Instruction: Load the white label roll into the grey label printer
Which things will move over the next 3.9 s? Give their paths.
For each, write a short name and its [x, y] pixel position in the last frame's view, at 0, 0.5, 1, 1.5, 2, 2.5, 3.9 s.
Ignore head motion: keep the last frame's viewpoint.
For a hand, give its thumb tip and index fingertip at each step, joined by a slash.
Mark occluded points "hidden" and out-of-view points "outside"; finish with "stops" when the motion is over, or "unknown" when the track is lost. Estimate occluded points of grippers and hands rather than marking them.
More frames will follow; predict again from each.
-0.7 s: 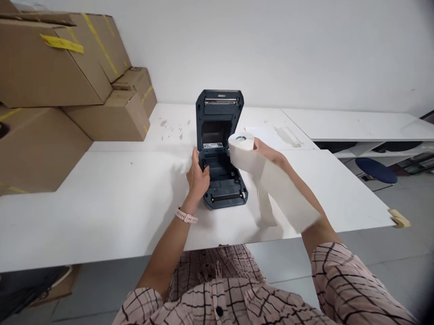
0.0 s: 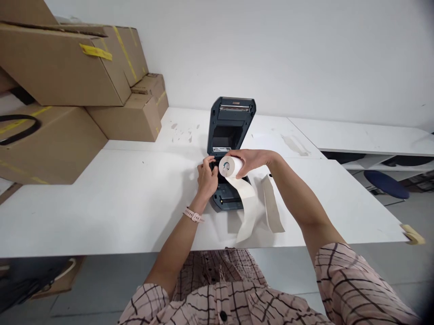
grey label printer with hinged lid: [227, 149] [227, 149] [227, 149] [230, 153] [234, 174] stops
left hand: [214, 168]/[214, 157] [211, 159]/[214, 162] [219, 172]/[214, 160] [217, 165]/[209, 157] [227, 182]/[211, 166] [228, 187]/[208, 172] [221, 206]/[209, 189]
right hand: [237, 179]/[225, 164] [226, 183]/[219, 168] [225, 177]/[217, 164] [268, 93]/[244, 99] [252, 181]/[255, 163] [251, 183]/[249, 169] [237, 196]/[237, 185]

